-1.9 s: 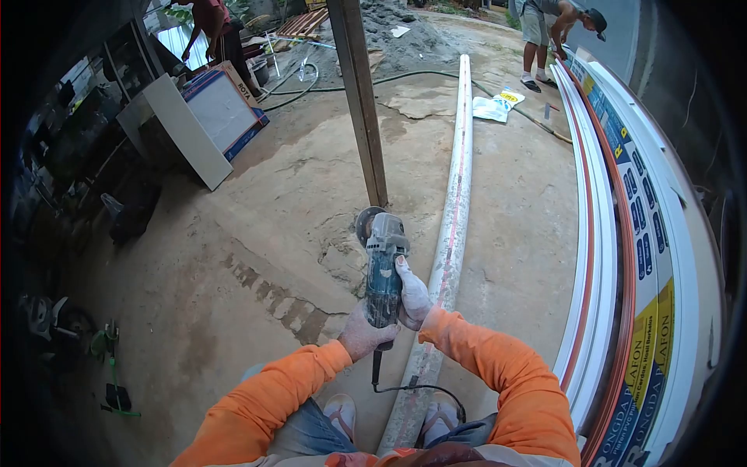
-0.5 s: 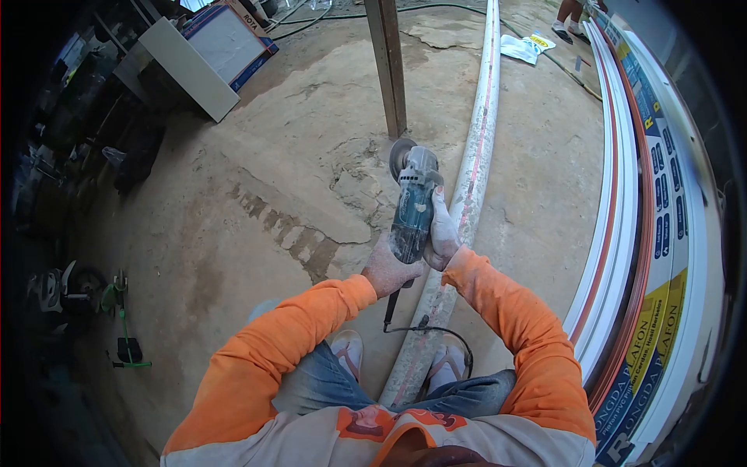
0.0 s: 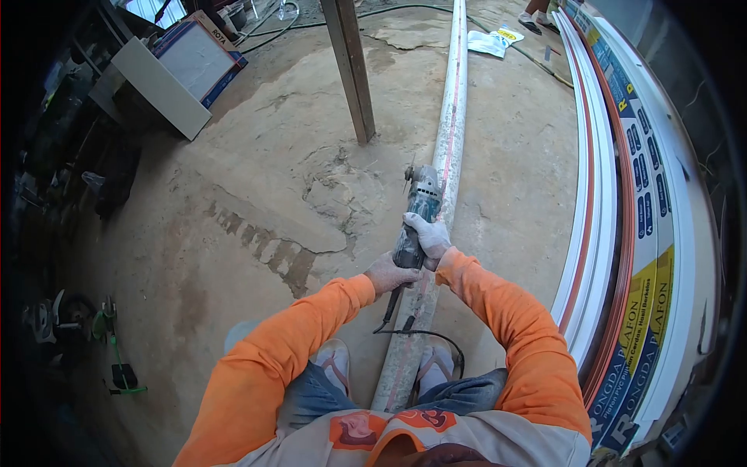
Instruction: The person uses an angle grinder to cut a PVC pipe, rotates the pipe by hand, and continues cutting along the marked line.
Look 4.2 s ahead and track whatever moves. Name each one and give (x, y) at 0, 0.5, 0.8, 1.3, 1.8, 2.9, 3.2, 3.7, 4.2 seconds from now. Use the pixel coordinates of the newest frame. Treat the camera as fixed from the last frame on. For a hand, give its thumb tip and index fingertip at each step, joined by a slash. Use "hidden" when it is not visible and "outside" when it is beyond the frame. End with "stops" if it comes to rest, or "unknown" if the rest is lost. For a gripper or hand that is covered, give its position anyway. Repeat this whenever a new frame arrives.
blue-grey angle grinder: (420, 212) (470, 182) (473, 155) stops
left hand: (423, 271)/(414, 269) (457, 246)/(437, 224) (432, 326)/(405, 291) stops
right hand: (407, 210)/(407, 214) (454, 181)/(458, 185) (462, 156)/(473, 164) stops

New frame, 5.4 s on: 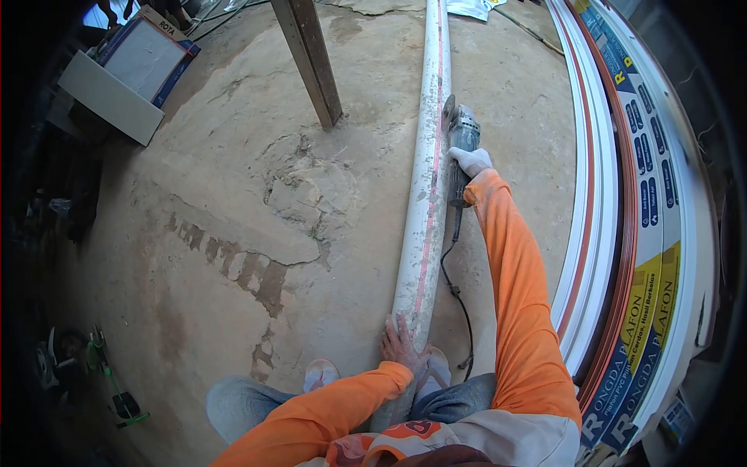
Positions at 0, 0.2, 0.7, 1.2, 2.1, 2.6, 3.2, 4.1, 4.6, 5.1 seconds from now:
blue-grey angle grinder: (463, 148) (464, 150) (464, 156) (464, 164) (463, 177) (464, 185) (464, 195) (462, 211) (463, 223) (461, 229)
long white PVC pipe with red stripe: (428, 184) (429, 185) (429, 188) (429, 190) (429, 191) (428, 194) (428, 196) (427, 201) (426, 204) (425, 207)
right hand: (451, 150)/(463, 157) (451, 152)/(463, 158) (450, 159)/(465, 165) (451, 168)/(465, 174) (449, 181)/(462, 184) (449, 190)/(462, 194) (449, 200)/(463, 203) (448, 217)/(460, 219) (448, 231)/(457, 231) (447, 238)/(457, 237)

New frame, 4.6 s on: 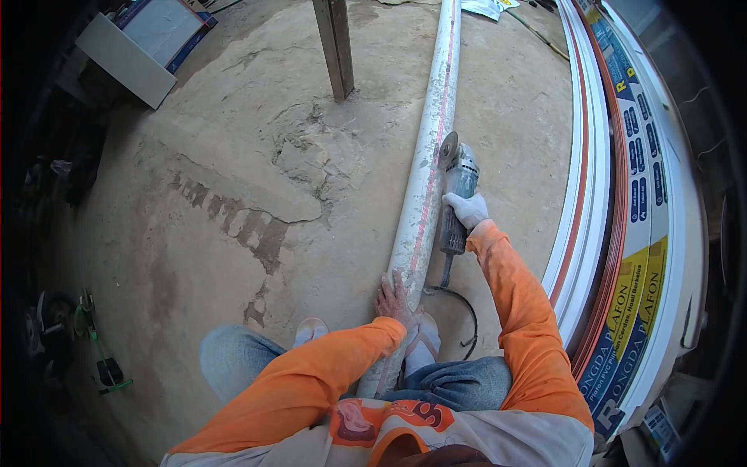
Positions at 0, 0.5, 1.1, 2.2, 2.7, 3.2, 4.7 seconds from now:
blue-grey angle grinder: (460, 189) (458, 196) hidden (500, 185) (504, 178) (470, 135) (464, 141)
long white PVC pipe with red stripe: (427, 170) (426, 173) (425, 176) (430, 168) (434, 154) (430, 164) (427, 168)
left hand: (419, 306)/(394, 266) (418, 306)/(394, 266) (417, 307)/(394, 266) (411, 336)/(369, 303) (424, 278)/(389, 240) (415, 314)/(380, 284) (415, 314)/(379, 284)

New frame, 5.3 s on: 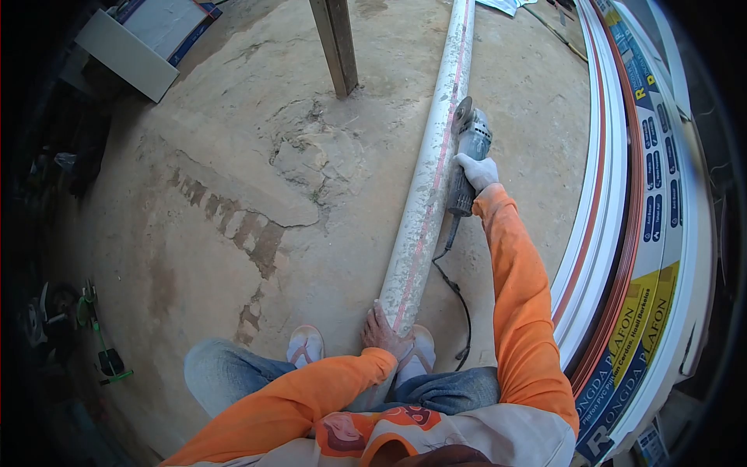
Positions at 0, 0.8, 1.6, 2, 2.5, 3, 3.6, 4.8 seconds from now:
blue-grey angle grinder: (472, 152) (470, 163) (468, 177) (467, 182) (465, 197) (463, 203) (461, 214) (456, 237)
long white PVC pipe with red stripe: (433, 176) (431, 180) (430, 182) (430, 184) (429, 185) (427, 187) stops
right hand: (457, 154)/(468, 162) (456, 166)/(465, 173) (454, 180)/(464, 186) (453, 186)/(463, 190) (450, 199)/(459, 202) (448, 208)/(457, 207) (446, 220)/(454, 218) (440, 245)/(447, 243)

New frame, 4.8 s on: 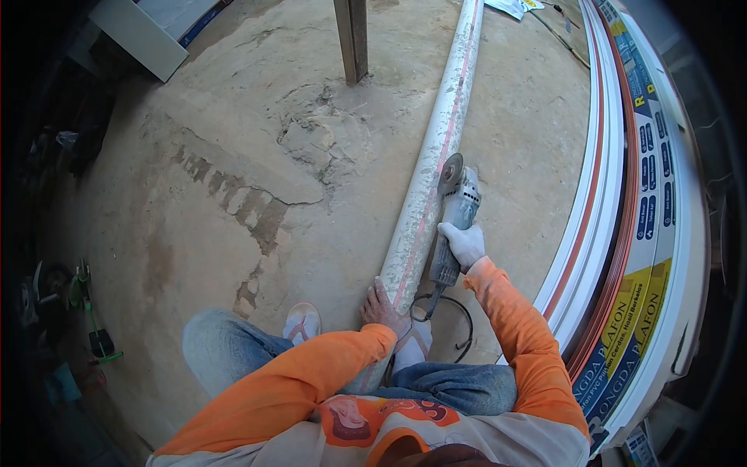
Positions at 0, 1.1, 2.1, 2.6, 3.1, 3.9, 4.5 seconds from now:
blue-grey angle grinder: (458, 217) (514, 189) (473, 157) (471, 157) (469, 162) (468, 174) (464, 184)
long white PVC pipe with red stripe: (428, 173) (441, 157) (434, 167) stops
right hand: (442, 223)/(448, 224) (502, 186)/(503, 188) (460, 158)/(469, 166) (459, 159)/(468, 167) (457, 164)/(466, 171) (454, 175)/(463, 181) (451, 186)/(458, 190)

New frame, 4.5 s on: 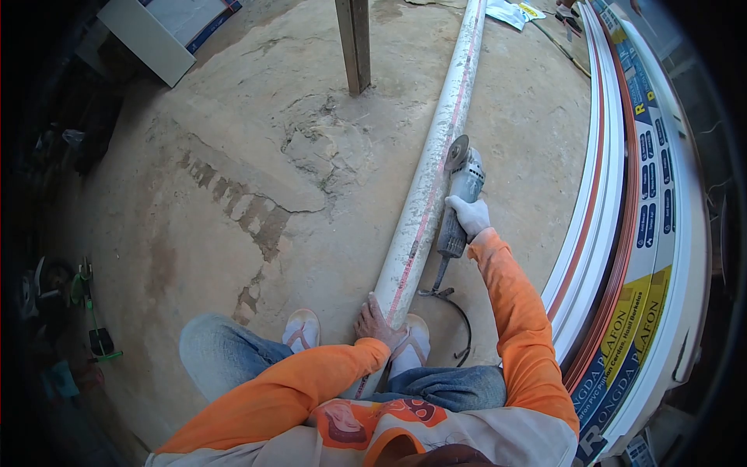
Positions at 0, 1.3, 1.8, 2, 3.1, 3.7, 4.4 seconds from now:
blue-grey angle grinder: (462, 194) (456, 218) (454, 227) (454, 231) (482, 211) (512, 196) (476, 166)
long white PVC pipe with red stripe: (431, 179) (429, 180) (428, 182) (427, 183) (434, 176) (441, 155) (425, 178)
left hand: (403, 325)/(369, 291) (401, 324)/(369, 291) (401, 323)/(369, 290) (400, 322)/(369, 290) (403, 324)/(368, 290) (404, 314)/(369, 275) (390, 333)/(356, 299)
right hand: (450, 196)/(457, 200) (443, 223)/(448, 224) (440, 233)/(447, 232) (439, 237)/(446, 236) (466, 212)/(469, 213) (501, 191)/(500, 195) (464, 166)/(468, 175)

